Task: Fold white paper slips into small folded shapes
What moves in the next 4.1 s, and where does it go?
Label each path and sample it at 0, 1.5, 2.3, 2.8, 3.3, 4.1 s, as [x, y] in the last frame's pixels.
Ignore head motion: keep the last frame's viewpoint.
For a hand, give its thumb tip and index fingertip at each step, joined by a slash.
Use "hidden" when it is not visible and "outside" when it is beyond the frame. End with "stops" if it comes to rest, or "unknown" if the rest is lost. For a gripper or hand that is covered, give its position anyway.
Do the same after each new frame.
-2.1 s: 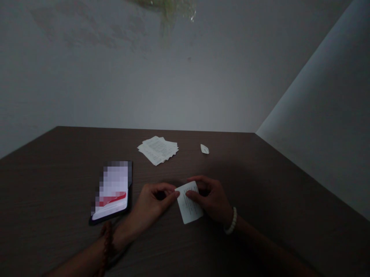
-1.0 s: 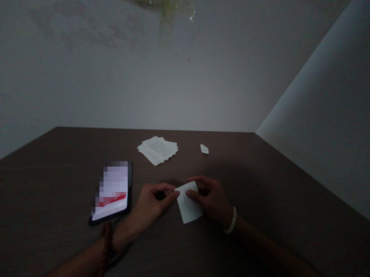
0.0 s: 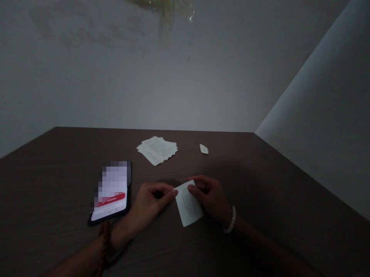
white printed paper slip: [188, 204] [188, 205] [187, 202] [186, 198] [185, 192] [184, 189]
right hand: [188, 188]/[187, 183] [194, 183]/[197, 191] [194, 181]/[195, 189] [191, 185]/[193, 192] [191, 183]/[190, 185] [191, 183]/[190, 187]

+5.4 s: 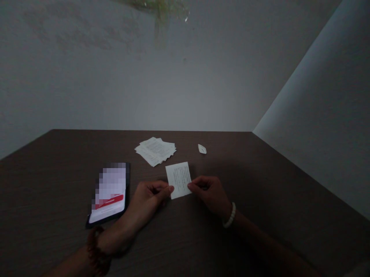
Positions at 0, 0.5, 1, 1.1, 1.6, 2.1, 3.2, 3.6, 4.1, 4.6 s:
white printed paper slip: [179, 180] [180, 198] [185, 200] [185, 200] [182, 195] [181, 195] [180, 191] [182, 189] [182, 184] [182, 186]
left hand: [176, 187]/[171, 201] [171, 186]/[170, 179] [174, 192]/[174, 191] [174, 192]/[173, 196] [179, 197]/[180, 201] [179, 197]/[180, 204] [175, 195]/[179, 197] [174, 195]/[177, 196] [168, 188]/[172, 190] [169, 196]/[173, 202]
right hand: [188, 186]/[189, 190] [189, 191]/[186, 194] [191, 187]/[191, 188] [191, 187]/[191, 188] [184, 197]/[184, 197] [188, 197]/[187, 197] [188, 197]/[187, 198] [191, 194]/[189, 194] [195, 187]/[195, 187] [196, 190]/[194, 194]

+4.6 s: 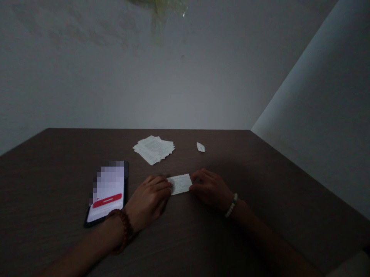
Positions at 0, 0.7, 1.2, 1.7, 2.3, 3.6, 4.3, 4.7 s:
white printed paper slip: [180, 184] [179, 185] [178, 185] [177, 184] [179, 185] [179, 185] [176, 188] [178, 193]
left hand: [167, 195]/[171, 200] [168, 193]/[171, 188] [168, 194]/[172, 192] [168, 195]/[171, 191] [169, 195]/[171, 192] [168, 195]/[171, 193] [173, 202]/[171, 201] [171, 199]/[175, 201]
right hand: [194, 188]/[192, 192] [193, 196]/[191, 195] [189, 206]/[178, 200] [187, 206]/[173, 199] [207, 198]/[193, 190] [209, 206]/[196, 202] [189, 192]/[182, 186] [186, 194]/[180, 188]

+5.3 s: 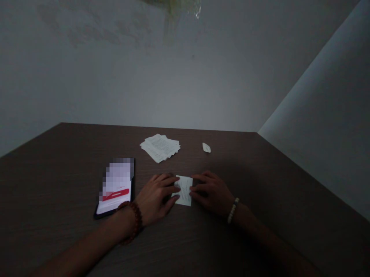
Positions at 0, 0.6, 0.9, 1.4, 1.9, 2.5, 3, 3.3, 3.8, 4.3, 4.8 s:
white printed paper slip: [183, 191] [182, 193] [183, 194] [183, 194] [183, 195] [183, 198] [183, 198] [184, 198] [185, 200] stops
left hand: [176, 197]/[182, 193] [178, 195]/[178, 191] [178, 197]/[179, 188] [178, 196]/[181, 190] [177, 196]/[184, 181] [182, 210]/[186, 187] [180, 206]/[185, 193] [181, 206]/[184, 197] [181, 205]/[187, 196] [181, 206]/[188, 199] [181, 205]/[187, 204]
right hand: [192, 194]/[190, 192] [190, 195]/[189, 195] [191, 196]/[189, 194] [191, 196]/[186, 173] [190, 195]/[183, 180] [191, 195]/[188, 186] [192, 197]/[186, 188] [193, 198]/[187, 195] [192, 195]/[187, 192] [192, 199]/[185, 193] [193, 202]/[185, 195]

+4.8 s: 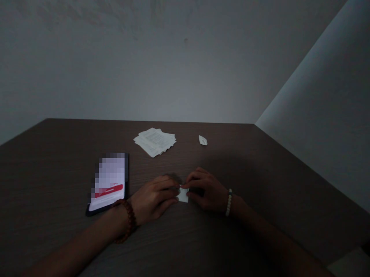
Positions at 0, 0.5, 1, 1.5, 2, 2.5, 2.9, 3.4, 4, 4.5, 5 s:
left hand: [176, 199]/[182, 198] [177, 200]/[181, 201] [176, 199]/[183, 200] [173, 192]/[180, 194] [176, 195]/[181, 193] [176, 198]/[182, 193] stops
right hand: [189, 195]/[180, 189] [189, 196]/[180, 189] [190, 198]/[182, 190] [190, 200]/[186, 199] [188, 201]/[184, 201] [189, 197]/[183, 194] [189, 195]/[183, 193] [187, 195]/[181, 188] [186, 201]/[183, 188] [185, 193]/[183, 189] [186, 196]/[182, 192]

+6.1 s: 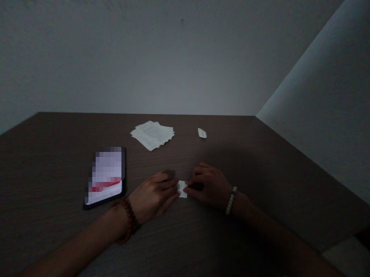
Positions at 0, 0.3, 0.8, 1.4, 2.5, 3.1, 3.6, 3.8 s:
white printed paper slip: [182, 189] [181, 190] [180, 191] [180, 189] [181, 184] [179, 182] [177, 183] [177, 184]
left hand: [178, 194]/[182, 192] [176, 192]/[182, 192] [175, 192]/[183, 192] [171, 189]/[174, 188] stops
right hand: [185, 191]/[187, 187] [187, 195]/[187, 186] [186, 195]/[185, 186] [187, 195]/[187, 186] [191, 185]/[180, 178] [184, 184]/[181, 177] [185, 187]/[178, 186] [184, 185]/[178, 186]

